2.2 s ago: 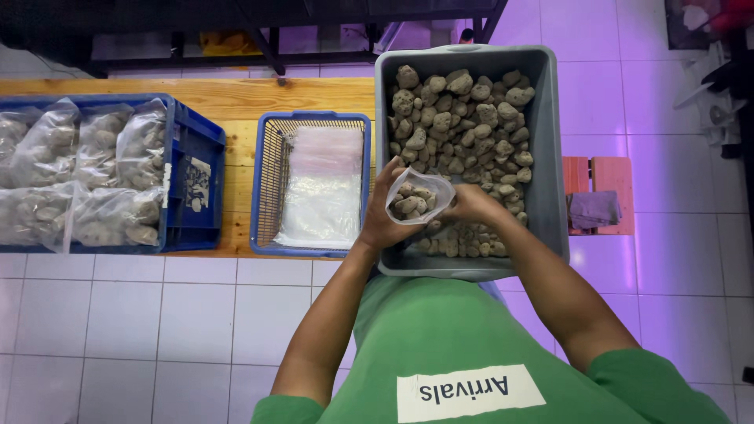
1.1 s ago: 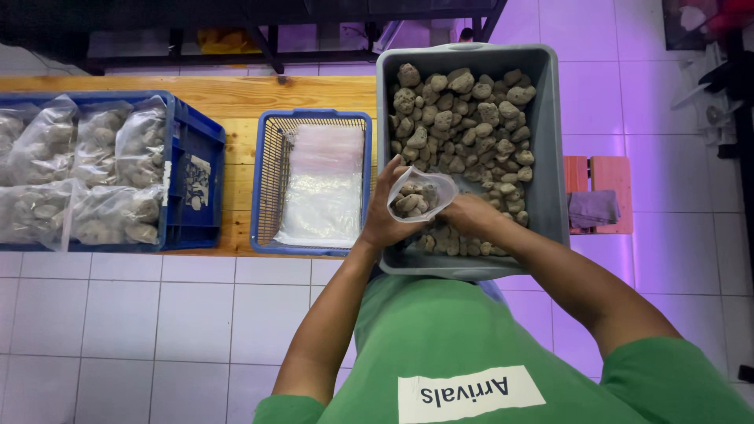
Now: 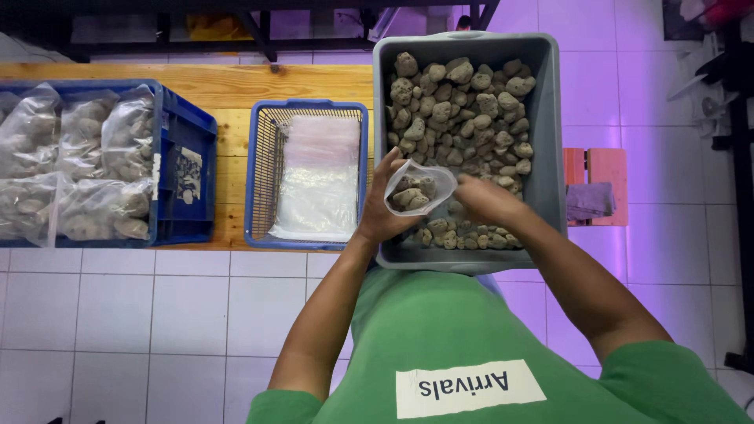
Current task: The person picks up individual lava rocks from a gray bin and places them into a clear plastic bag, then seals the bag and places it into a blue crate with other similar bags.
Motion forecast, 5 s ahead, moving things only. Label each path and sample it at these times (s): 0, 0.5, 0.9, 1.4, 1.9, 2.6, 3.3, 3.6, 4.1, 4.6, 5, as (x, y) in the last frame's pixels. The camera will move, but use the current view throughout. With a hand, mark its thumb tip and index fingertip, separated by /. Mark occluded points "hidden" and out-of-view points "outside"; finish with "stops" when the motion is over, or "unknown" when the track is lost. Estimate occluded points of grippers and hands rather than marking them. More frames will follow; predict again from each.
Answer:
clear zip bag of lava rocks: (418, 192) (418, 191) (417, 190) (422, 191) (465, 187) (472, 180) (471, 181) (471, 182) (472, 179) (468, 185) (466, 174)
left hand: (432, 208)/(397, 148) (432, 209)/(397, 148) (432, 208)/(396, 148) (436, 207)/(402, 147) (479, 195)/(456, 132) (445, 165)/(437, 181) (449, 171)/(438, 183) (453, 171)/(441, 184) (478, 159)/(487, 138) (443, 155)/(431, 161) (475, 207)/(457, 148)
right hand: (463, 208)/(458, 202) (465, 225)/(454, 214) (460, 190)/(452, 167) (453, 174)/(448, 167) (503, 172)/(496, 165) (507, 155)/(505, 162) (490, 196)/(495, 186) (503, 178)/(498, 145) (469, 208)/(467, 200) (508, 183)/(515, 184) (499, 168)/(514, 137)

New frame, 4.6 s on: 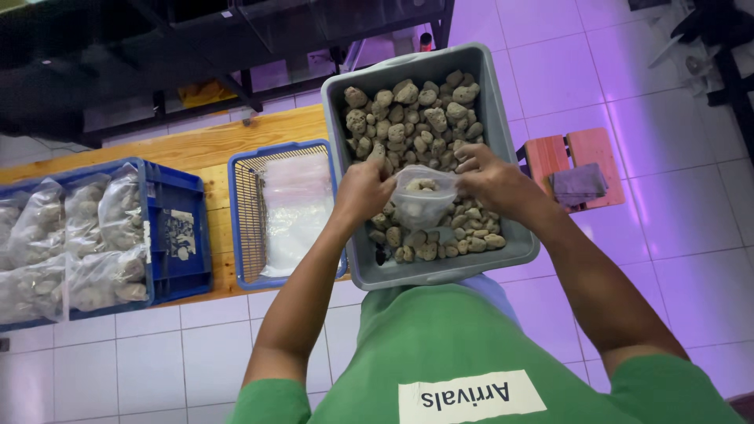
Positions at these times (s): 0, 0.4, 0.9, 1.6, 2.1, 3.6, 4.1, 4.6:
clear zip bag of lava rocks: (423, 198) (420, 188) (419, 188) (419, 190) (417, 192) (418, 197) (424, 193) (365, 182)
left hand: (394, 174)/(385, 182) (437, 217)/(412, 165) (428, 184)/(412, 172) (385, 169)/(384, 174) (381, 171)/(381, 173) (413, 180)/(388, 164) (420, 188)/(388, 161) (361, 194)/(357, 175)
right hand: (458, 190)/(465, 190) (446, 177)/(455, 146) (411, 175)/(415, 163) (446, 156)/(445, 154) (445, 157)/(445, 156) (415, 178)/(422, 177) (420, 169)/(425, 166) (373, 190)/(377, 168)

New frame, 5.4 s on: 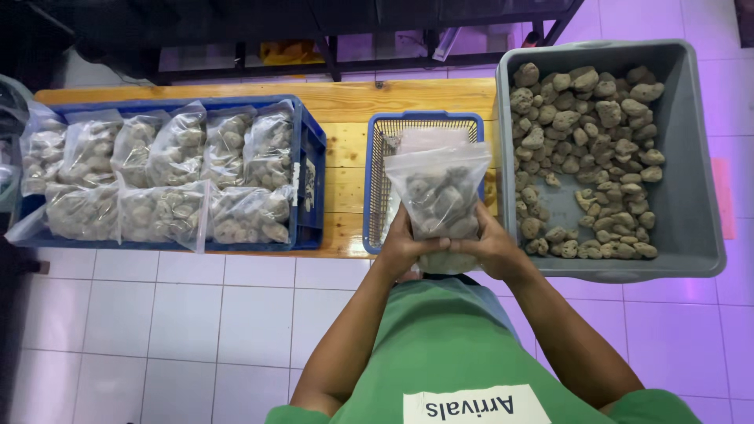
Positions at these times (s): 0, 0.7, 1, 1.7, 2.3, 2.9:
clear zip bag of lava rocks: (441, 205) (375, 225) (289, 226) (214, 203) (183, 159) (204, 162)
left hand: (451, 248)/(428, 191) (366, 217)/(357, 197) (277, 237)/(269, 196) (206, 218)/(197, 190) (178, 146)/(167, 122) (200, 135)/(193, 118)
right hand: (439, 247)/(451, 193) (387, 256)/(387, 209) (297, 265)/(305, 224) (223, 222)/(235, 191) (177, 160)/(209, 124) (196, 157)/(215, 128)

